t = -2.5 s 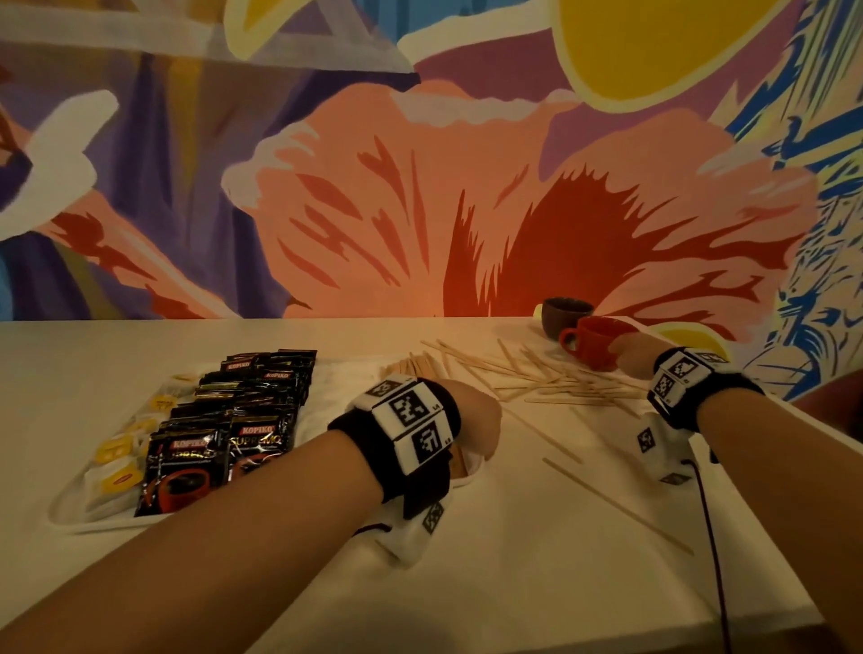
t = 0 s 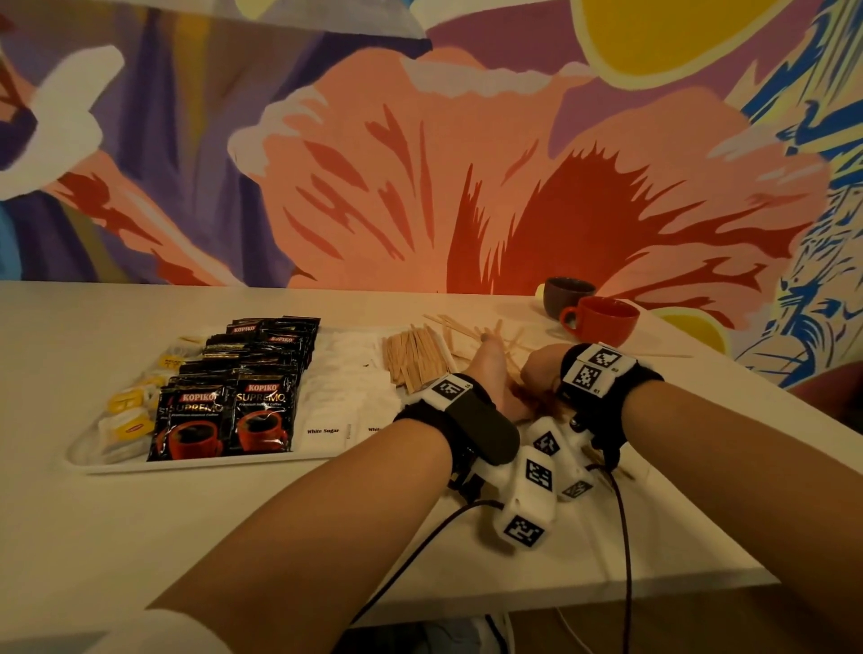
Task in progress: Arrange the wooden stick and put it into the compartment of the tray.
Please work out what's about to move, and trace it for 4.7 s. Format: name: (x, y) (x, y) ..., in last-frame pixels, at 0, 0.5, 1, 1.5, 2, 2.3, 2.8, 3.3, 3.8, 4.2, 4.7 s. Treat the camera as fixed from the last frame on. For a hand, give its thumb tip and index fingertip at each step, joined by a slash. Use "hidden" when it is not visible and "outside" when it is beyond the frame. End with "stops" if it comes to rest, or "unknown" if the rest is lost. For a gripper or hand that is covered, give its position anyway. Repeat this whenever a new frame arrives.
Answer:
bundle of wooden stir sticks: (526, 378) (551, 369) (569, 299) (534, 294) (485, 257) (448, 259) (448, 255) (467, 259) (451, 305) (452, 337) (449, 347)
left hand: (498, 331)/(523, 377) (496, 325)/(538, 370) (507, 254)/(502, 269) (573, 254)/(548, 248) (511, 192)/(519, 182) (462, 214)/(470, 200) (455, 217)/(467, 204) (479, 228)/(492, 215) (478, 287)/(467, 237) (470, 298)/(461, 248) (463, 286)/(467, 231)
right hand: (526, 386)/(524, 391) (544, 369)/(536, 372) (558, 305)/(546, 296) (536, 275)/(517, 257) (489, 285)/(473, 246) (437, 297)/(453, 280) (445, 297)/(446, 282) (446, 306)/(436, 289) (438, 331)/(429, 298) (431, 343)/(420, 310) (431, 348)/(422, 317)

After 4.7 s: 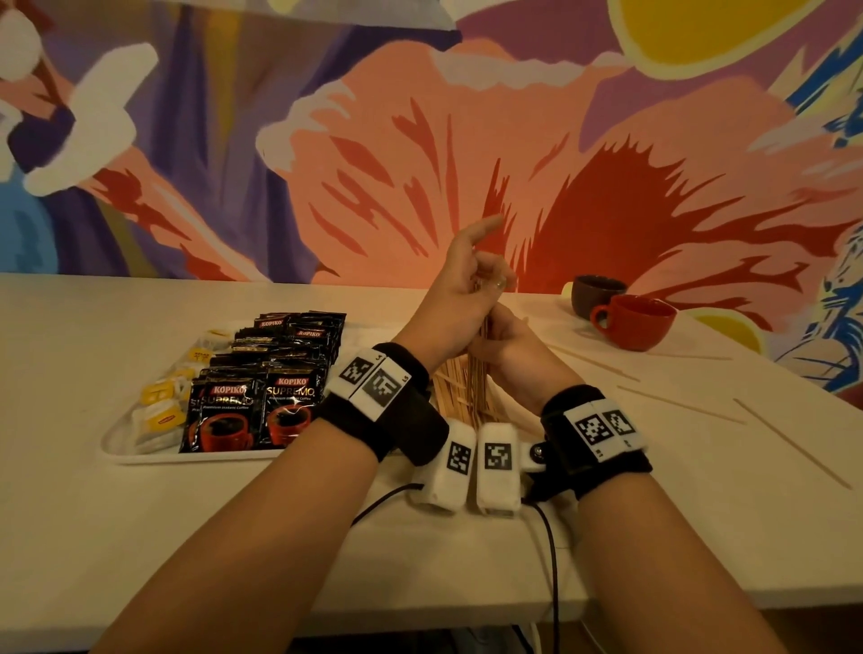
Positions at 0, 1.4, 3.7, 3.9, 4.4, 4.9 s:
bundle of wooden stir sticks: (480, 344) (562, 302) (461, 382) (465, 382) (460, 387) (458, 382)
left hand: (499, 280)/(505, 223) (468, 310)/(455, 281) (446, 365)/(441, 368) (452, 388)/(450, 393) (455, 426)/(450, 419) (445, 394)/(447, 400)
right hand: (462, 345)/(453, 312) (557, 289)/(565, 276) (490, 401)/(488, 387) (490, 408)/(483, 389) (481, 423)/(476, 396) (476, 417)/(475, 393)

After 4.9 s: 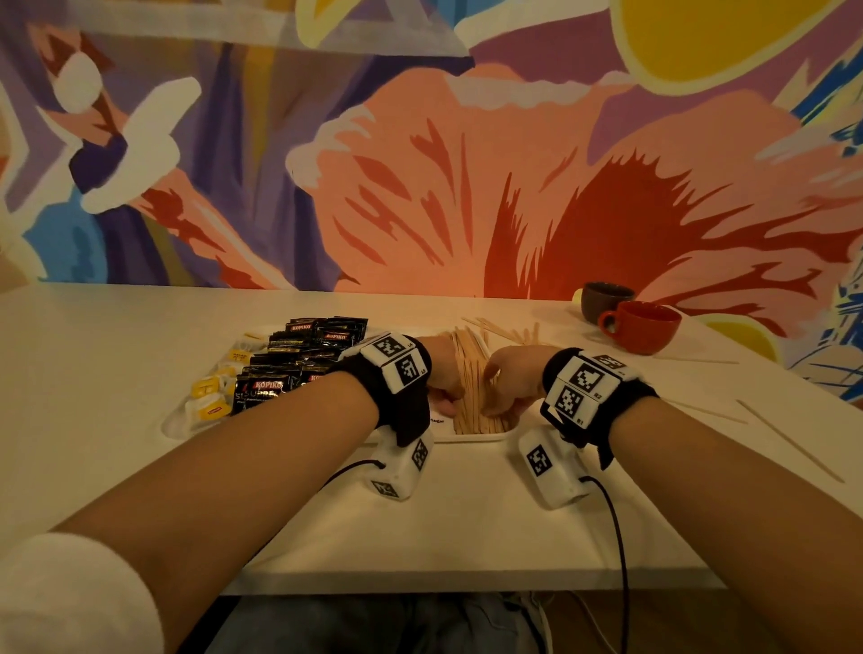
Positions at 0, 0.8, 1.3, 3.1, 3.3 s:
single wooden stir stick: (790, 440) (778, 425) (770, 416) hidden hidden
left hand: (459, 391)/(461, 396) (453, 334)/(461, 330) (571, 408)/(564, 413) unknown
right hand: (487, 411)/(486, 391) (552, 349)/(534, 339) (750, 418)/(790, 423) (601, 382)/(584, 385) (597, 364)/(574, 356)

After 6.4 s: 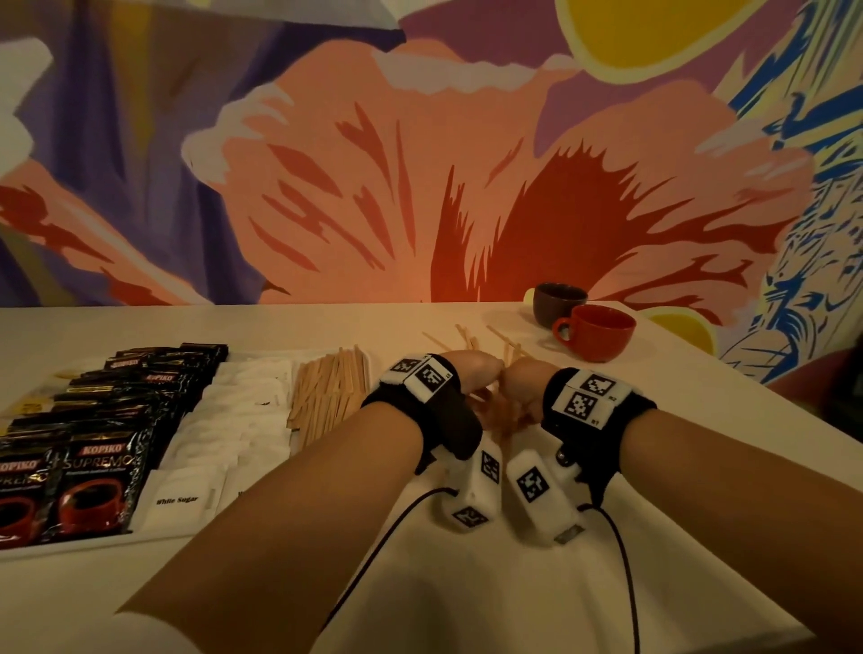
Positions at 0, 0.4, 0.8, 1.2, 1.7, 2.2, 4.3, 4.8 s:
bundle of wooden stir sticks: (504, 398) (500, 394) (495, 391) (509, 391) (502, 291) (476, 373) hidden hidden
bundle of wooden stir sticks: (469, 345) (469, 345) (469, 345) (469, 345) (469, 345) hidden hidden (452, 355)

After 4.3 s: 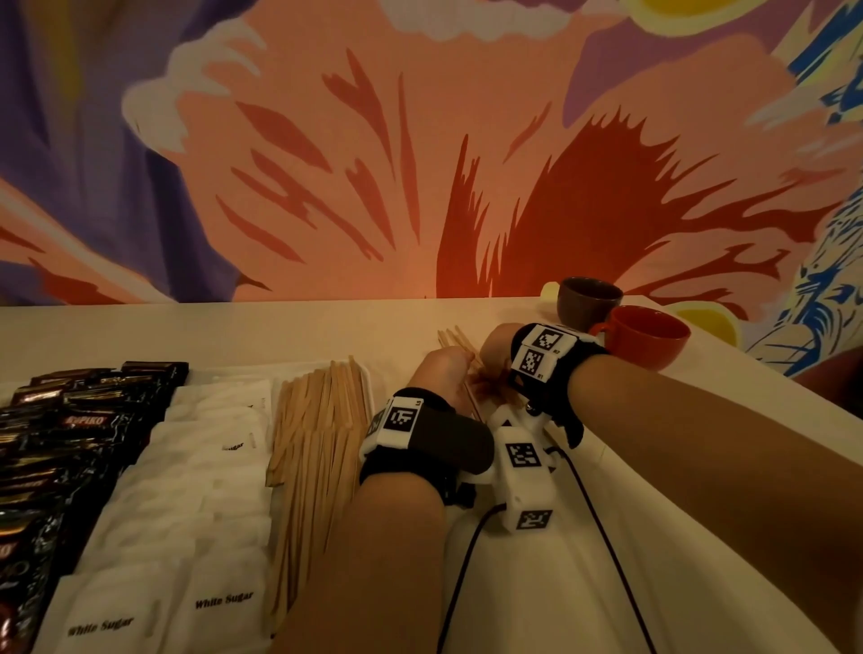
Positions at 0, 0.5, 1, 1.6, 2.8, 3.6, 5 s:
bundle of wooden stir sticks: hidden (474, 373) (533, 355) (571, 393) (481, 461) (473, 474) (447, 483)

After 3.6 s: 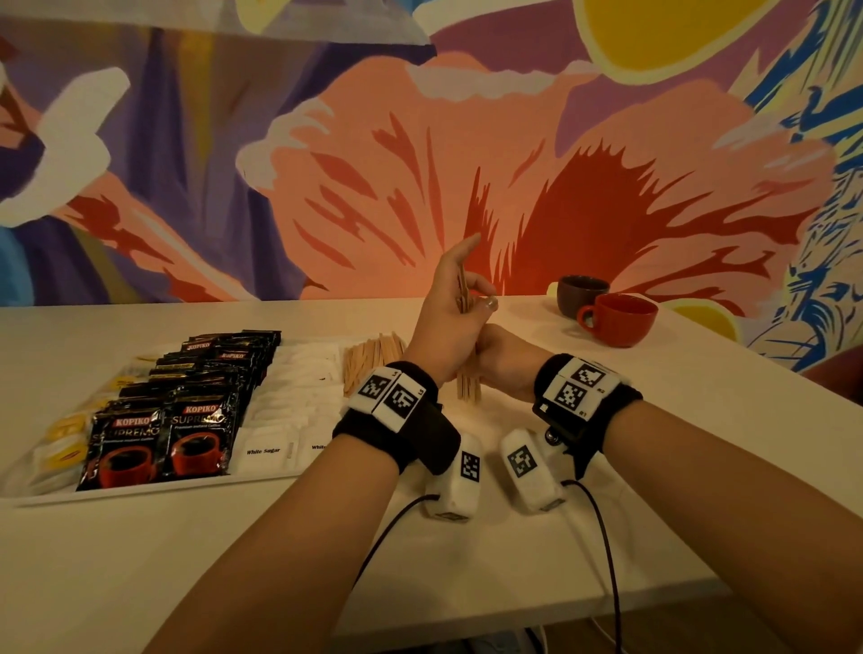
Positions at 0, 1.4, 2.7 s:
bundle of wooden stir sticks: (468, 337) (459, 347) (372, 388)
left hand: (492, 298)/(480, 233) (473, 309)/(472, 310) (362, 406)/(359, 402)
right hand: (455, 372)/(441, 360) (447, 378)/(441, 372) (374, 423)/(370, 411)

